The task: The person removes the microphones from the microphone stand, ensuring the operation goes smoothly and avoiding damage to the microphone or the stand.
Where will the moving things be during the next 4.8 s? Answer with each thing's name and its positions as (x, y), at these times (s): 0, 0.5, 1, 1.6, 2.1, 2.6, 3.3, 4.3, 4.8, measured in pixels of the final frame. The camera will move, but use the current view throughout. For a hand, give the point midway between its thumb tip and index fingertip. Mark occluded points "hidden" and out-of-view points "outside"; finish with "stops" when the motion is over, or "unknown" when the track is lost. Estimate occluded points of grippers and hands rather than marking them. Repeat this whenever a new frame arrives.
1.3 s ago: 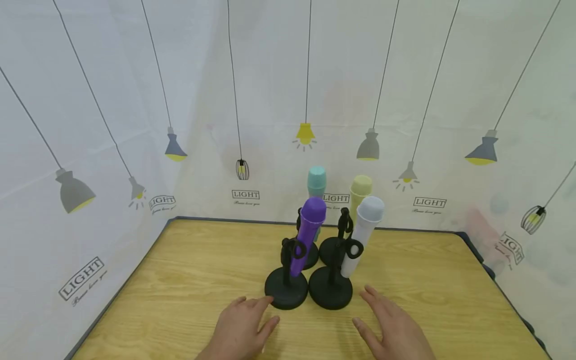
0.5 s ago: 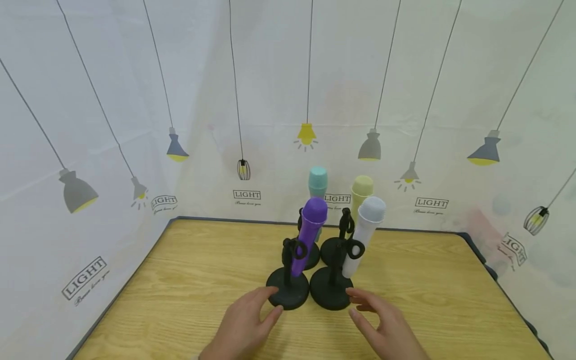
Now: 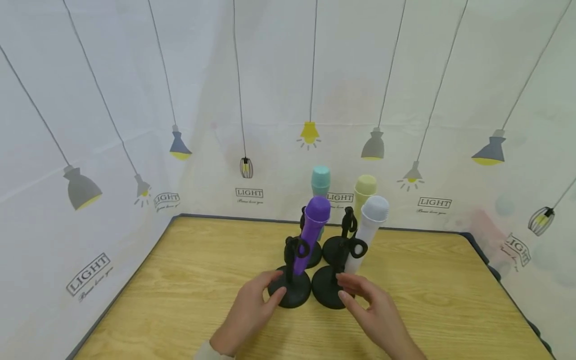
purple microphone: (310, 235) (310, 235) (310, 235) (310, 236) (314, 244) (321, 255) (329, 268) (332, 263) (333, 257)
black microphone stand: (290, 274) (290, 274) (290, 273) (290, 276) (292, 284) (297, 298) (304, 306) stops
left hand: (285, 276) (286, 264) (293, 263) (293, 266) (295, 273) (301, 285) (307, 295) stops
right hand: (335, 278) (327, 265) (323, 255) (322, 254) (323, 253) (325, 252) (328, 256) (331, 250) (331, 244)

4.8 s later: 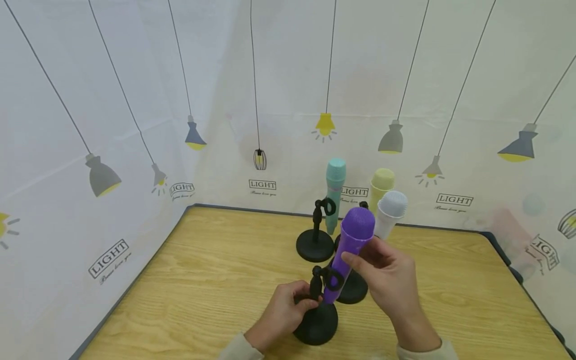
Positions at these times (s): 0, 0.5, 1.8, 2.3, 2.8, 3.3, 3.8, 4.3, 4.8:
purple microphone: (348, 253) (348, 248) (355, 235) (357, 234) (361, 228) (385, 221) (397, 225) (404, 238) (395, 261)
right hand: (345, 240) (347, 234) (353, 220) (357, 220) (361, 216) (385, 208) (400, 212) (404, 222) (392, 241)

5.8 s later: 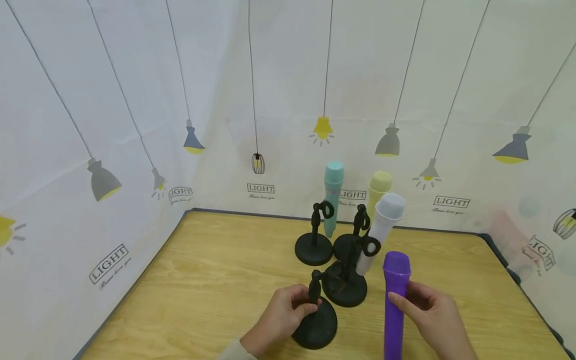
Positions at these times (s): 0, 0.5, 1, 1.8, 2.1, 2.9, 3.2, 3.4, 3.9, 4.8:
purple microphone: (395, 305) (401, 317) (405, 326) (402, 329) (401, 328) (411, 320) stops
black microphone stand: (315, 306) (315, 306) (314, 306) (315, 306) (315, 306) (313, 307) (311, 306) (309, 306) (300, 301) (279, 282)
left hand: (318, 297) (318, 297) (318, 297) (318, 297) (318, 296) (317, 296) (315, 296) (313, 295) (306, 291) (285, 274)
right hand: (388, 279) (395, 293) (394, 307) (398, 321) (396, 322) (400, 304) (387, 299) (375, 299) (350, 293) (312, 278)

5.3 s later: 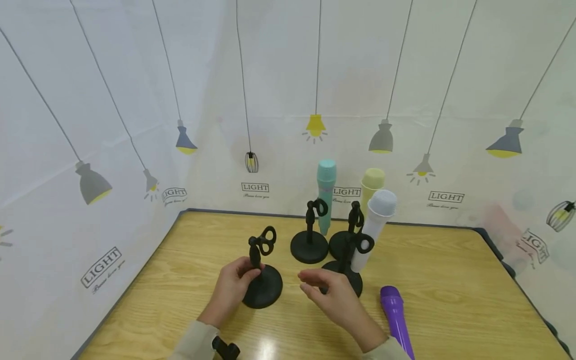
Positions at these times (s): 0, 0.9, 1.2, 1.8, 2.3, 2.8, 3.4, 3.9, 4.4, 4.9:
black microphone stand: (258, 270) (238, 252) (233, 247) stops
left hand: (264, 262) (244, 246) (239, 241) (235, 241) (234, 249) (262, 259) (294, 264) (323, 268) (335, 269) (338, 264)
right hand: (299, 275) (289, 267) (286, 266) (285, 269) (294, 270) (305, 269) (329, 265) (349, 259) (375, 252) (381, 237)

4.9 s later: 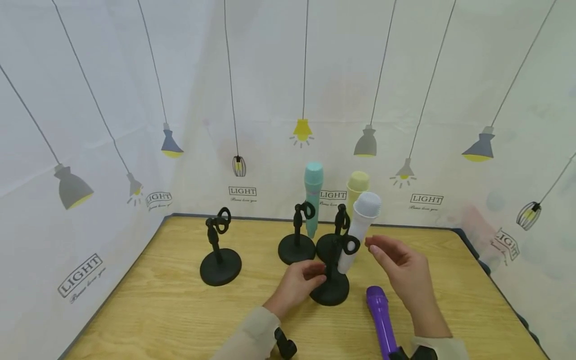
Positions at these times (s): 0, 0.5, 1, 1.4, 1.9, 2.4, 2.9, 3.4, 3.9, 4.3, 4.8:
white microphone: (358, 231) (358, 231) (358, 235) (356, 244) (353, 254) (349, 265) stops
black microphone stand: (330, 271) (331, 272) (331, 276) (328, 282) (324, 292) (320, 304) stops
left hand: (325, 265) (329, 262) (330, 266) (328, 273) (325, 284) (322, 294) (321, 299) stops
right hand: (367, 238) (361, 227) (358, 230) (357, 238) (354, 248) (351, 259) (350, 262) (349, 258) stops

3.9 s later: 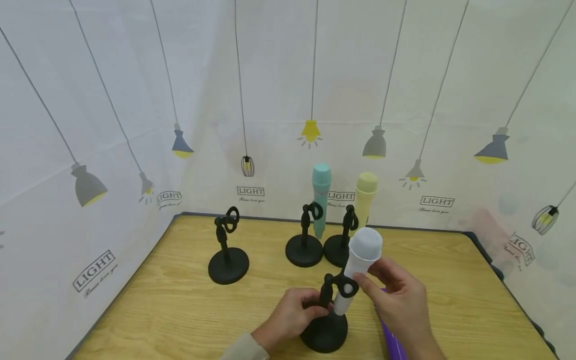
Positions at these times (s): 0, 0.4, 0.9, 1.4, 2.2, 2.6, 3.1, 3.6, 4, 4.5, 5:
white microphone: (355, 270) (355, 269) (355, 269) (355, 267) (360, 255) (362, 251) (363, 248) (365, 245) (365, 243) (366, 241) (368, 238)
right hand: (356, 260) (356, 258) (356, 256) (358, 254) (363, 243) (364, 239) (365, 235) (366, 234) (367, 234) (369, 231) (370, 230)

